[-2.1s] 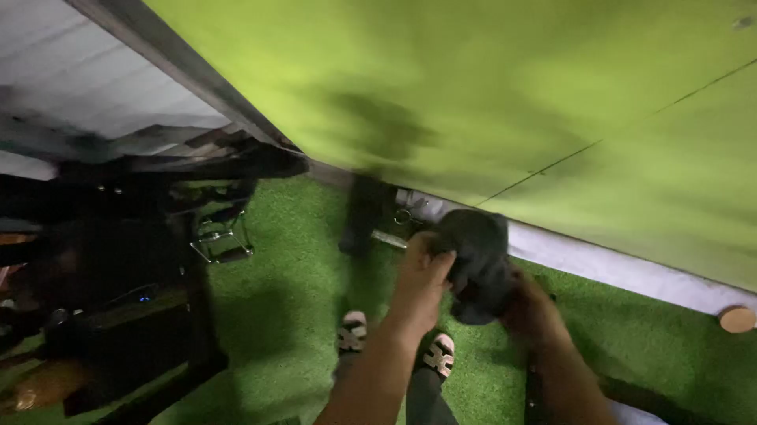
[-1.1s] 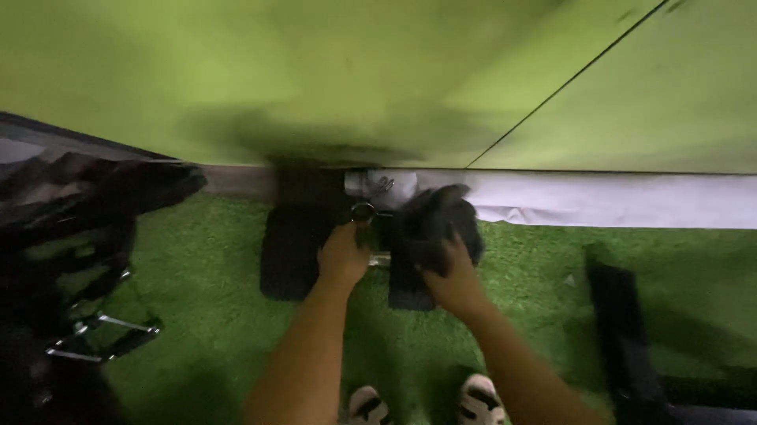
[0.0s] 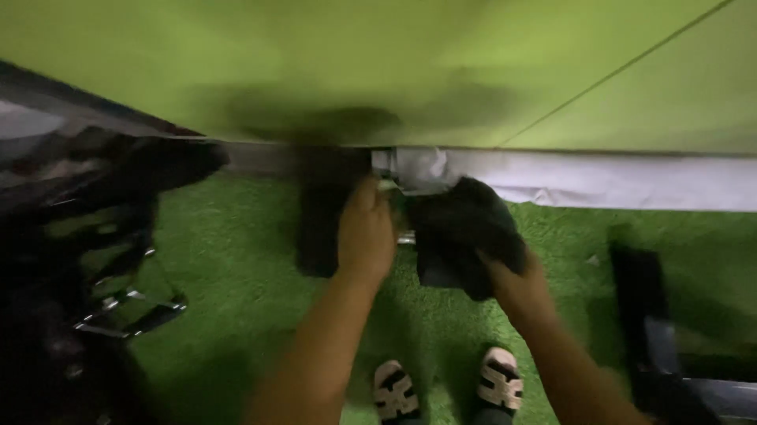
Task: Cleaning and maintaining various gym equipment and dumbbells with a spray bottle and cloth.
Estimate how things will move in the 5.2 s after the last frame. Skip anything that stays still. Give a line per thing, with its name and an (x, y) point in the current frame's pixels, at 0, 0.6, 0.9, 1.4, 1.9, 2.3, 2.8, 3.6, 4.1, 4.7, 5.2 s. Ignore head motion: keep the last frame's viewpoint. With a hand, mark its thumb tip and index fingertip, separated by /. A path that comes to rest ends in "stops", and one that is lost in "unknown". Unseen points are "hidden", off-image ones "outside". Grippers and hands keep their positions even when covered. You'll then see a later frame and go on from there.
dark grey cloth: (471, 234) (702, 422) outside hidden hidden outside hidden hidden hidden hidden outside
chrome spring collar clip: (393, 189) (361, 340) hidden hidden hidden hidden hidden hidden hidden hidden hidden
left hand: (385, 200)/(381, 183) (459, 386)/(460, 364) unknown
right hand: (484, 257)/(484, 242) outside outside unknown

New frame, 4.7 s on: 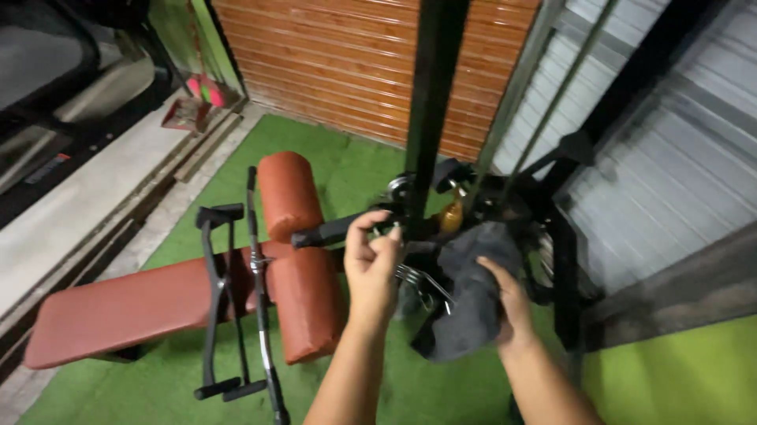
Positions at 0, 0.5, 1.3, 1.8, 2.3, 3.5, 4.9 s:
dark grey cloth: (471, 292) (391, 318) (397, 201) (379, 198) (372, 201) (394, 215) (363, 201)
chrome spring collar clip: (414, 280) (349, 243) (356, 216) (359, 215) (365, 217) (316, 192) (356, 203)
left hand: (400, 234)/(388, 217) (366, 232)/(334, 198) (363, 231)/(367, 213) (372, 221)/(363, 222) (376, 224)/(357, 217) (318, 215)/(318, 219) (338, 212)/(349, 212)
right hand: (483, 263)/(464, 261) (388, 298)/(387, 283) (399, 226)/(393, 211) (382, 190)/(377, 182) (374, 197)/(371, 185) (406, 187)/(405, 173) (392, 191)/(379, 198)

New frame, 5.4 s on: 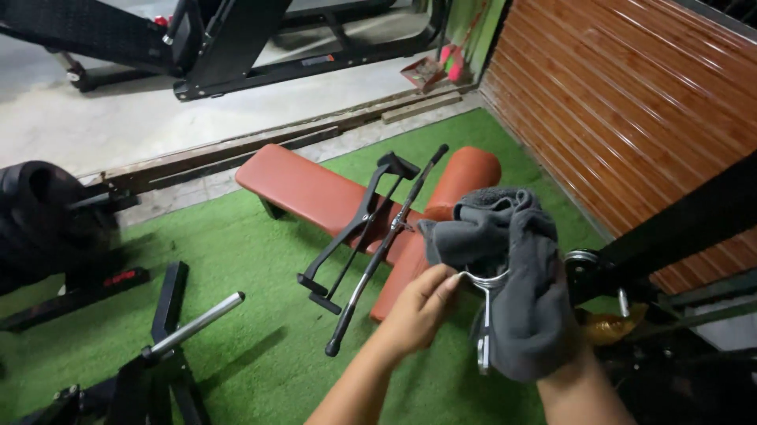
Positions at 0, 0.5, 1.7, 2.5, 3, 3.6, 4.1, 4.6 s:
dark grey cloth: (511, 272) (500, 283) (497, 313) (490, 298) (550, 308) (466, 226) (449, 223) (434, 215)
chrome spring collar clip: (485, 293) (427, 233) (439, 284) (468, 335) (421, 311) (366, 228) (389, 230) (391, 234)
left hand: (453, 279)/(459, 291) (417, 257)/(419, 261) (435, 268)/(439, 266) (447, 326)/(458, 320) (402, 305)/(410, 300) (356, 228)/(354, 220) (383, 225)/(384, 221) (384, 219)/(377, 225)
right hand: (521, 252)/(507, 248) (484, 267)/(475, 260) (508, 321)/(515, 284) (496, 299)/(489, 286) (591, 278)/(579, 272) (469, 216)/(473, 207) (439, 227)/(446, 208) (426, 222)/(431, 207)

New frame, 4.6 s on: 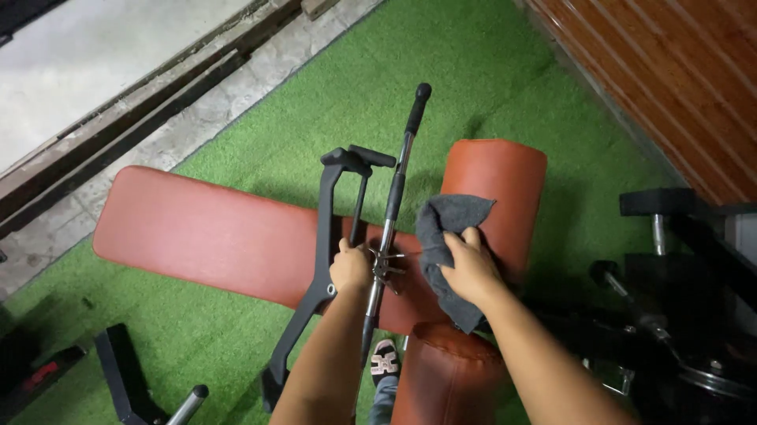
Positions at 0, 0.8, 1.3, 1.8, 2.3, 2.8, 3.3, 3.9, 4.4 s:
dark grey cloth: (450, 250) (513, 326) outside outside outside outside outside outside outside
amber spray bottle: outside outside outside outside outside (660, 307) (669, 311) outside outside
left hand: (365, 244)/(357, 250) (395, 340)/(400, 322) outside outside (753, 424)/(750, 401) (689, 323)/(653, 293) (698, 308)/(669, 282) outside outside
right hand: (440, 267)/(442, 235) (535, 339)/(532, 320) outside outside outside outside outside outside unknown

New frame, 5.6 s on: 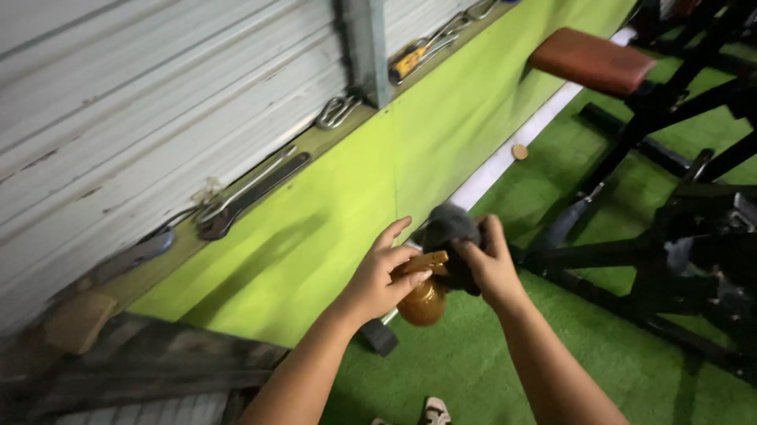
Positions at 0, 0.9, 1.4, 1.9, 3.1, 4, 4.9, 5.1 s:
dark grey cloth: (453, 240) (444, 201) (458, 195) (443, 229) (509, 183) (514, 208) (488, 204) (514, 190)
amber spray bottle: (422, 293) (451, 229) (463, 256) (497, 280) (531, 233) (539, 230) (535, 239) (533, 242)
left hand: (425, 272)/(422, 257) (459, 222)/(444, 218) (462, 209)/(450, 208) (425, 197)/(441, 207) (517, 207)/(529, 200) (515, 224)/(517, 222) (487, 194)/(488, 182) (517, 206)/(524, 200)
right hand: (459, 242)/(469, 233) (424, 247)/(470, 221) (452, 252)/(481, 229) (492, 270)/(500, 253) (530, 226)/(541, 220) (538, 223)/(552, 217) (532, 231)/(544, 226) (528, 234)/(541, 229)

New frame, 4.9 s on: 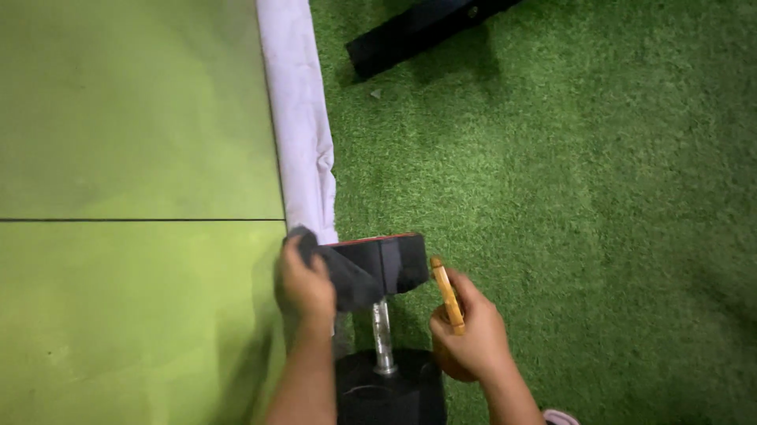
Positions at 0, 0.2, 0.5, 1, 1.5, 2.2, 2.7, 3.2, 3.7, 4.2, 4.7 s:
dark grey cloth: (334, 274) (342, 249) (379, 274) (314, 269) (331, 294) (336, 352) (366, 346) (346, 293) (356, 293) (344, 317) (388, 353)
amber spray bottle: (452, 327) (453, 330) (464, 321) (444, 338) (436, 382) (424, 409) (425, 404) (426, 315) (418, 330) (431, 322) (444, 329)
left hand: (316, 257)/(298, 237) (373, 275)/(373, 250) (431, 291)/(428, 277) (319, 294)/(301, 267) (335, 303)/(323, 276) (331, 340)/(325, 317) (370, 331)/(368, 308) (377, 319)/(354, 299) (367, 281)/(345, 271) (344, 342)/(346, 309) (412, 404)/(414, 362)
right hand: (435, 316)/(445, 269) (434, 322)/(445, 274) (445, 316)/(453, 263) (427, 331)/(425, 282) (419, 378)/(425, 326) (401, 403)/(407, 361) (406, 406)/(397, 360) (404, 314)/(400, 275) (401, 332)/(387, 290) (413, 324)/(393, 286) (424, 333)/(413, 294)

